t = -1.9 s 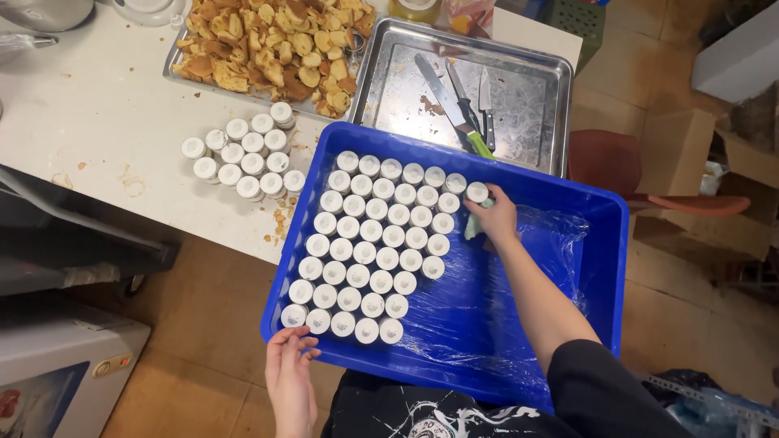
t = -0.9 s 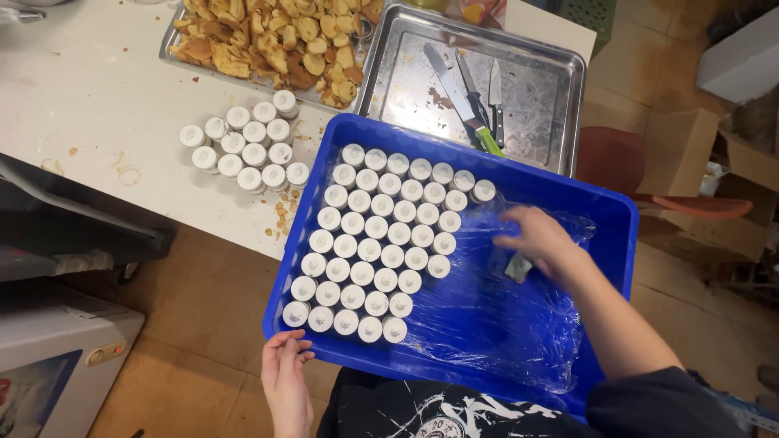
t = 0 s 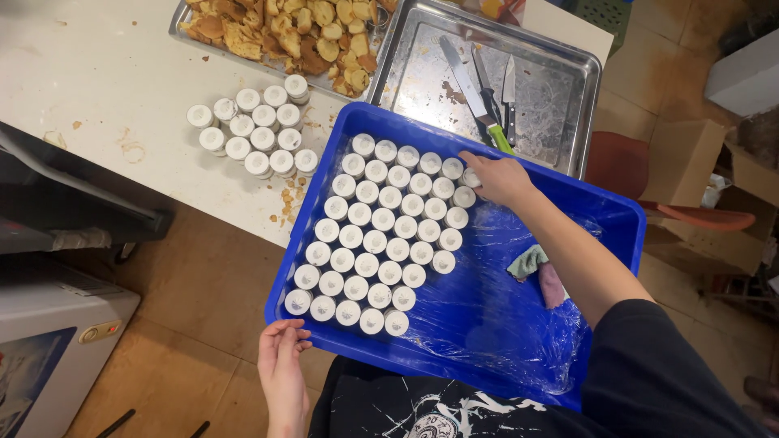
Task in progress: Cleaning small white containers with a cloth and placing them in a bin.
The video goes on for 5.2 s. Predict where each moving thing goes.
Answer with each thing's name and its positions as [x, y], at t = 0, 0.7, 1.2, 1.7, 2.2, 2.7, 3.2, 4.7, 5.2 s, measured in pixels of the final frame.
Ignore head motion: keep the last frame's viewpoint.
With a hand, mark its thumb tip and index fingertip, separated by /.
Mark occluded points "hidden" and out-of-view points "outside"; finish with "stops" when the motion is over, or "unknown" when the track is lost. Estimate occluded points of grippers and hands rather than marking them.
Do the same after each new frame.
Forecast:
green and purple cloth: [539, 274] [545, 280] [575, 320] [541, 317] [416, 376] [414, 414] [422, 390] [474, 344] [454, 302]
small white container: [472, 176] [491, 182] stops
small white container: [257, 163] [257, 162] [254, 156] [231, 182] [389, 316] [378, 327] [401, 346] [454, 306] [436, 279]
left hand: [289, 330]/[290, 322] [273, 183]/[242, 166] [273, 169]/[245, 153] [261, 184]/[237, 173] [400, 334]/[372, 302] [330, 322]/[373, 295] [357, 312]/[386, 319] [360, 338]/[371, 328] [320, 348]/[336, 339]
right hand: [475, 190]/[462, 153] [550, 301]/[566, 292] [600, 300]/[593, 302] [548, 291]/[547, 278] [417, 334]/[428, 330] [417, 342]/[424, 340] [424, 309]/[417, 306] [449, 322]/[454, 296] [431, 295]/[441, 273]

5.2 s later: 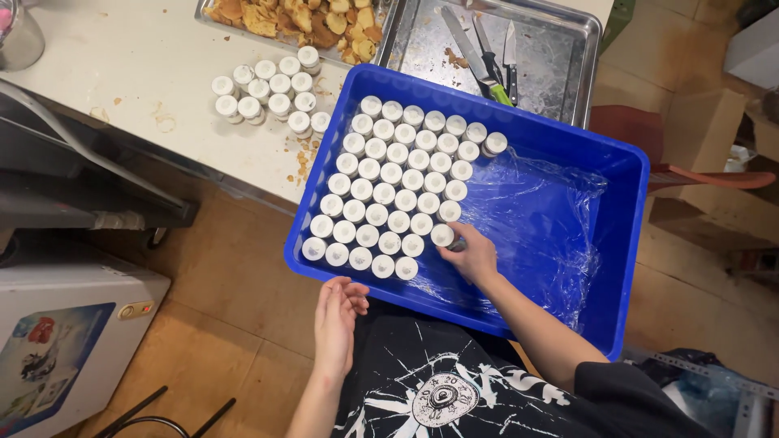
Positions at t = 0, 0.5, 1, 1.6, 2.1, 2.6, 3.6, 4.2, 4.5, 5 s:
green and purple cloth: [459, 246] [475, 269] [478, 274] [516, 261] [453, 269] [437, 256] [421, 288] [408, 288] [393, 295] [389, 299]
small white container: [298, 122] [298, 122] [289, 119] [238, 131] [334, 262] [315, 282] [393, 259] [384, 264] [363, 265] [365, 281]
left hand: [335, 286]/[349, 280] [279, 233]/[284, 230] [302, 137]/[278, 118] [261, 135]/[240, 133] [350, 276]/[336, 257] [332, 292]/[318, 274] [405, 282]/[386, 239] [393, 288]/[375, 242] [342, 272]/[359, 239] [330, 254]/[344, 248]
right hand: [439, 247]/[448, 225] [457, 258]/[476, 248] [495, 293]/[504, 287] [517, 259]/[526, 256] [438, 261]/[450, 253] [426, 250]/[437, 225] [419, 281]/[428, 268] [419, 259]/[417, 249] [396, 271]/[400, 258] [395, 272]/[393, 261]

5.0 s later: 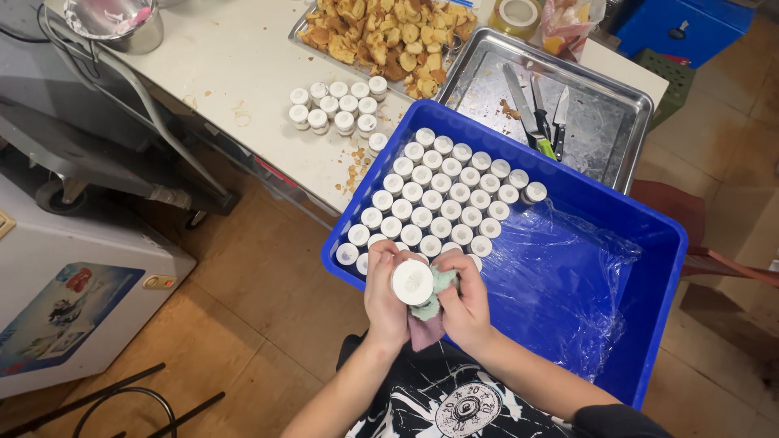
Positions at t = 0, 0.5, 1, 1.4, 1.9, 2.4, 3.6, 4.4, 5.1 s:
green and purple cloth: [430, 307] [440, 316] [458, 269] [468, 293] [464, 300] [464, 306] [505, 326] [480, 295] [505, 307]
small white container: [413, 283] [416, 297] [423, 303] [431, 316] [430, 317] [427, 315] [500, 297] [467, 278] [457, 268]
left hand: [384, 254]/[398, 252] [412, 264]/[424, 266] [425, 278]/[441, 288] [437, 290]/[455, 301] [437, 289]/[457, 302] [435, 288]/[454, 302] [445, 291]/[450, 276] [367, 288]/[378, 282] [296, 158]/[287, 155]
right hand: [440, 283]/[439, 273] [441, 284]/[435, 276] [456, 246]/[459, 237] [464, 280]/[460, 271] [460, 288]/[451, 286] [461, 284]/[451, 284] [495, 322]/[499, 290] [466, 296]/[469, 270] [499, 326]/[519, 290]

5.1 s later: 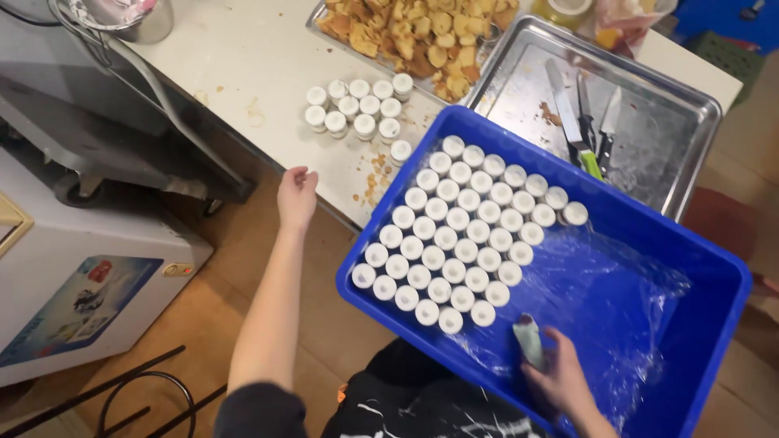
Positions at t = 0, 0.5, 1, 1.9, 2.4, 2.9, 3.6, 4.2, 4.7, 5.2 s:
green and purple cloth: [531, 347] [563, 339] [593, 332] [500, 361] [509, 359] [496, 347] [472, 375] [497, 389] [530, 371] [524, 369]
small white container: [315, 116] [326, 123] [322, 162] [471, 331] [479, 340] [459, 304] [458, 342] [462, 401] [460, 349] [506, 357]
left hand: [314, 175]/[305, 169] [342, 141]/[317, 118] [340, 166]/[323, 151] [476, 347]/[462, 318] [462, 358]/[463, 292] [403, 280]/[463, 270] [442, 292]/[472, 278] [475, 351]/[486, 371] [455, 319]/[472, 317] [379, 325]/[390, 313]

